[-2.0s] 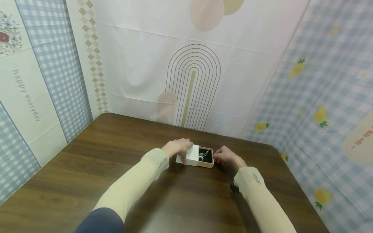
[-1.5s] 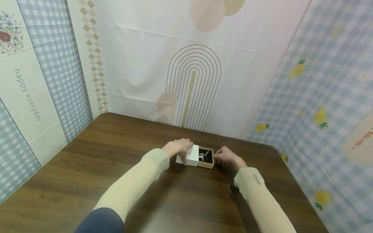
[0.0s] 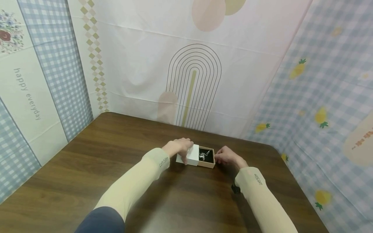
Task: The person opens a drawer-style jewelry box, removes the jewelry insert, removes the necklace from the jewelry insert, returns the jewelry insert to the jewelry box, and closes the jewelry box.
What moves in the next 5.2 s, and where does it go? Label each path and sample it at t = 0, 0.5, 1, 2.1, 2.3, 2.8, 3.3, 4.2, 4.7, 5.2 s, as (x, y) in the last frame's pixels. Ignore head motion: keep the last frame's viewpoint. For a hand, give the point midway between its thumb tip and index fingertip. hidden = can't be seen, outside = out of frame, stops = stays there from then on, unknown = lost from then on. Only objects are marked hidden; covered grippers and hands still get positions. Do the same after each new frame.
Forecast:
right hand: (218, 159) (219, 153) (212, 156) (210, 158) (211, 158) (210, 158) (210, 158) (213, 157) (213, 155) (212, 153)

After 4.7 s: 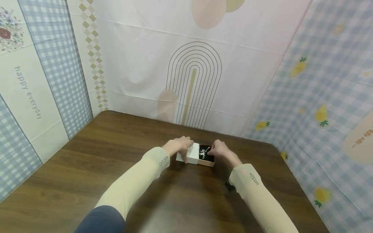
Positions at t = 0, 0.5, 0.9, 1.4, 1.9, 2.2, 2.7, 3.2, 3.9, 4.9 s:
silver pendant necklace: (204, 153) (204, 152) (204, 152) (204, 152) (204, 152) (204, 151) (205, 151) (206, 151) (208, 151) (211, 149)
right hand: (213, 154) (212, 152) (213, 152) (212, 149) (212, 150) (212, 150) (214, 149) (215, 148) (217, 148) (220, 146)

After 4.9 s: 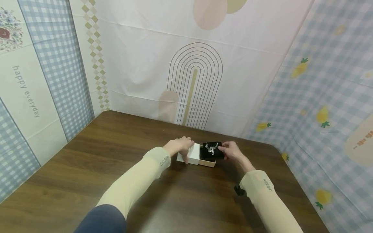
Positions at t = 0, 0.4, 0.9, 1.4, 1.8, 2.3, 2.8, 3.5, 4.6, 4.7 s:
black foam jewelry insert: (213, 150) (215, 150) (216, 150) (218, 150) (221, 149) (224, 150) (226, 150) (229, 149) stops
silver pendant necklace: (212, 150) (213, 149) (215, 149) (216, 149) (219, 148) (222, 149) (224, 148) (227, 148) (230, 148) (231, 148)
left hand: (191, 154) (191, 154) (191, 154) (191, 154) (191, 154) (191, 155) (191, 154) (191, 154) (194, 152) (197, 149)
right hand: (221, 147) (223, 146) (225, 146) (227, 146) (229, 146) (232, 146) (234, 146) (236, 146) (240, 146) (240, 145)

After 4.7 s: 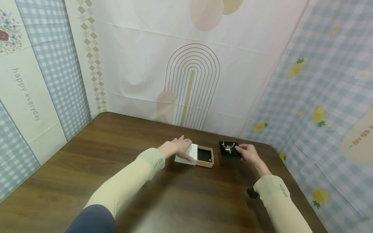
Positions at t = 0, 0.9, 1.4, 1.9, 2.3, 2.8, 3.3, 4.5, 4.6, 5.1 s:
left hand: (195, 150) (215, 147) (220, 147) (222, 147) stops
right hand: (238, 146) (238, 145) (239, 145) (239, 145) (238, 146) (239, 145) (238, 146) (240, 141) (239, 140) (228, 141)

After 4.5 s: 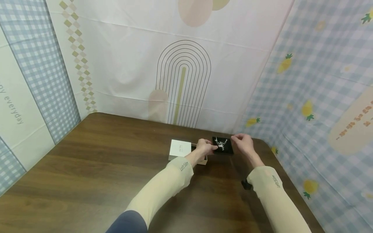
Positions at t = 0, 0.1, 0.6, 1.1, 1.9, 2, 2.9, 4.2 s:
right hand: (233, 137) (232, 137) (221, 138) (222, 140) (223, 139) (222, 140) (222, 138) (220, 137)

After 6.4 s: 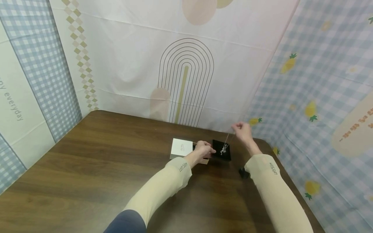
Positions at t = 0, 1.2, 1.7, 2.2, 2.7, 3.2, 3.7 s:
silver pendant necklace: (224, 147) (229, 140) (231, 138) (232, 135) (233, 135) stops
right hand: (234, 126) (244, 118) (247, 115) (249, 114) (251, 113) (253, 113) (256, 113)

